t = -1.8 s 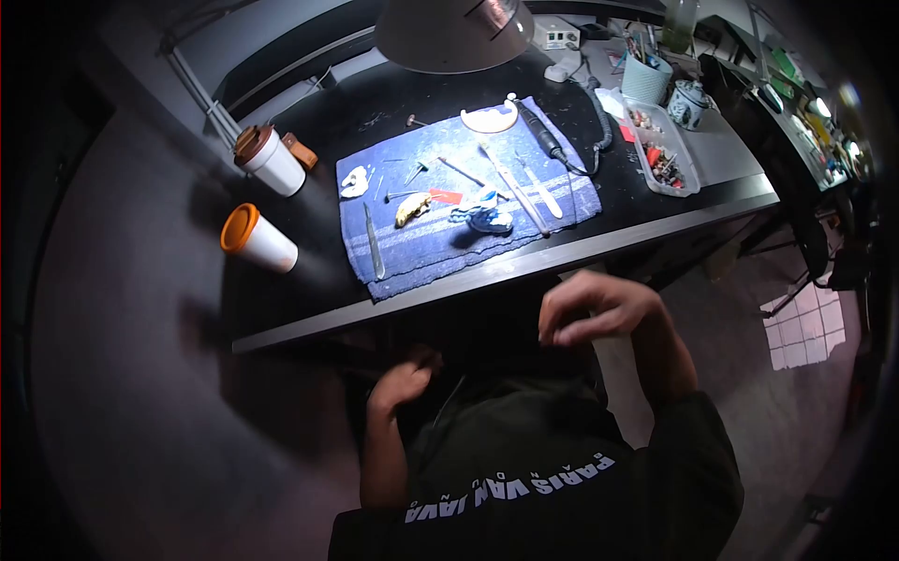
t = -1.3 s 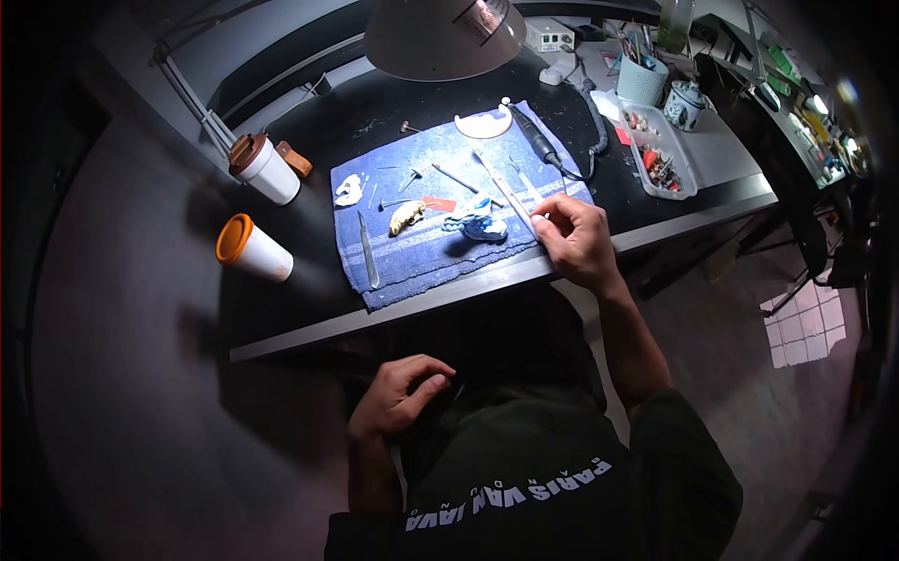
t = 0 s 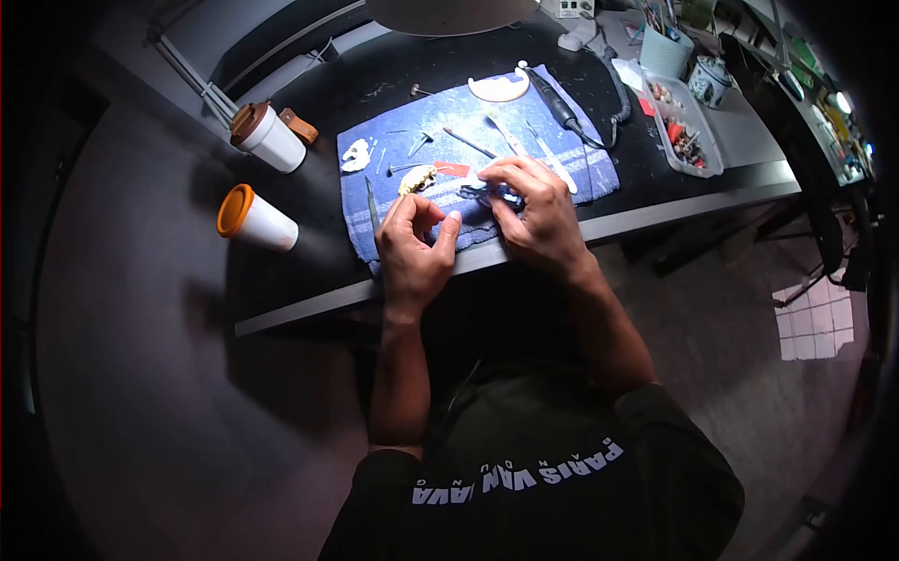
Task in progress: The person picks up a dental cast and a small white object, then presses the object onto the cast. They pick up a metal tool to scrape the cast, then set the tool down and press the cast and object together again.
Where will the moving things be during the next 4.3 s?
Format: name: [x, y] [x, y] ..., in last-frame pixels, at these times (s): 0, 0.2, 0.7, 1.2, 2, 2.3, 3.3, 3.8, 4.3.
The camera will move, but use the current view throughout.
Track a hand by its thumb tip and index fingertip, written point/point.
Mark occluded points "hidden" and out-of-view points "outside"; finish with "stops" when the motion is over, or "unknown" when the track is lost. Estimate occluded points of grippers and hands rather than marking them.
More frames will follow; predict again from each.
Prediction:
blue dental cast: [492, 195] [491, 190] [456, 203] [427, 220] [426, 226] [426, 224] [444, 211] [441, 205] [445, 211]
left hand: [457, 216]/[437, 224] [460, 215]/[446, 219] [454, 212]/[450, 188] [401, 213]/[408, 217] [399, 216]/[405, 216] [400, 215]/[407, 214] [442, 206]/[437, 204] [435, 207]/[431, 206] [427, 205]/[422, 208]
right hand: [497, 196]/[486, 178] [495, 192]/[486, 171] [471, 219]/[463, 192] [490, 210]/[478, 195] [434, 186]/[434, 180] [432, 187]/[430, 184] [456, 210]/[457, 201] [456, 220]/[449, 196] [462, 230]/[450, 201]

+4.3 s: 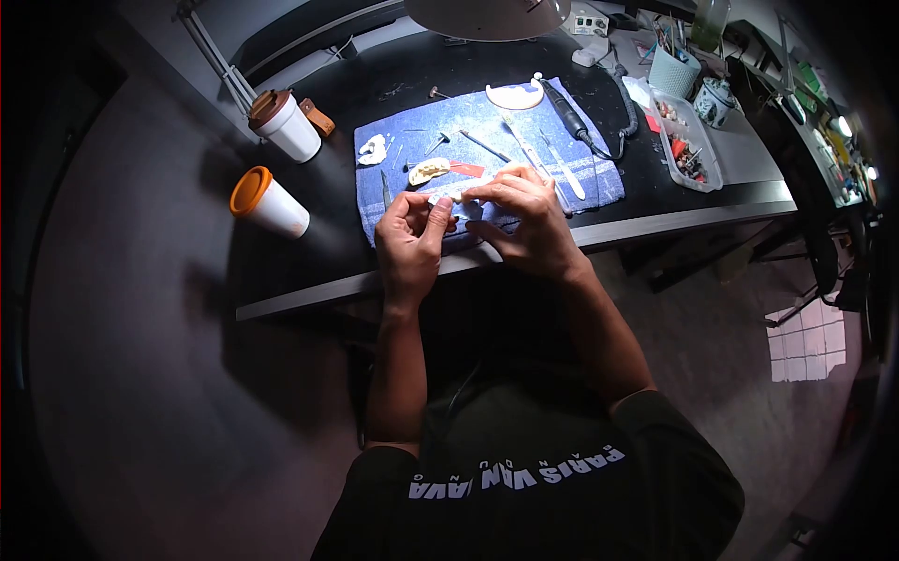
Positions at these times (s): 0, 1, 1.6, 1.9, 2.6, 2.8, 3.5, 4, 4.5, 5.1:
left hand: [445, 200]/[439, 203] [471, 215]/[460, 197] [468, 220]/[461, 202] stops

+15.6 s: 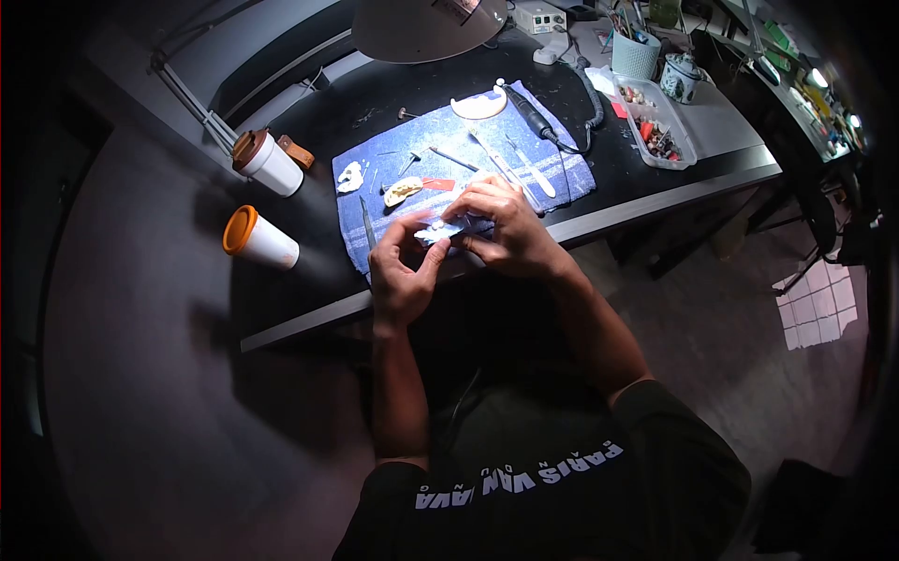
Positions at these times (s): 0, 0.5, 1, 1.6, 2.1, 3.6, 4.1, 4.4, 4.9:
right hand: [461, 242]/[452, 217] [463, 240]/[453, 215] [465, 241]/[448, 214] [456, 246]/[443, 220] [457, 246]/[445, 222] [465, 243]/[443, 201] [462, 244]/[447, 207] stops

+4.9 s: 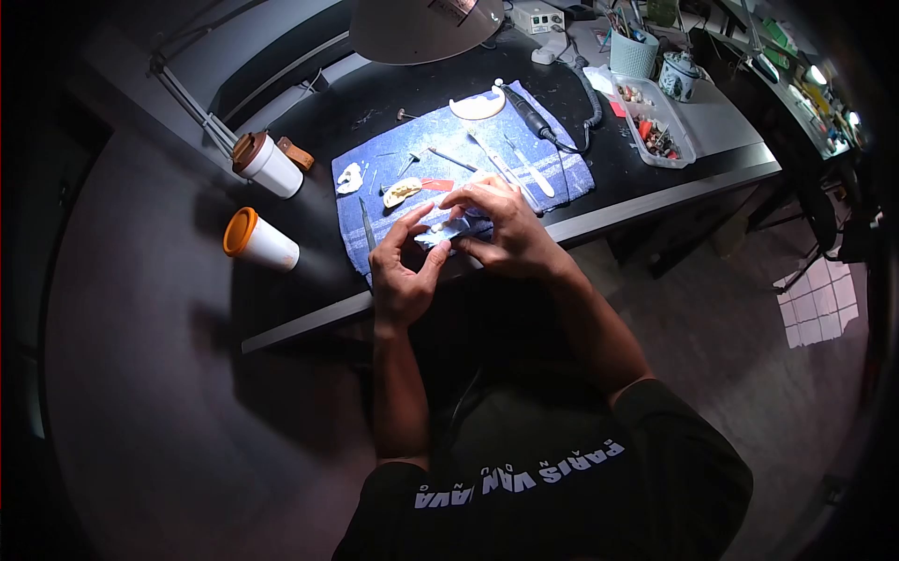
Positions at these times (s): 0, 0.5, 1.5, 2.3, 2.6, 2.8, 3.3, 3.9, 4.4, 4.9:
left hand: [444, 241]/[436, 217] [446, 239]/[425, 202] [447, 243]/[423, 203] [444, 240]/[432, 220] [445, 243]/[435, 223] [446, 242]/[435, 218] [447, 245]/[429, 210] [447, 245]/[419, 203] [448, 246]/[420, 201] [440, 240]/[421, 213]

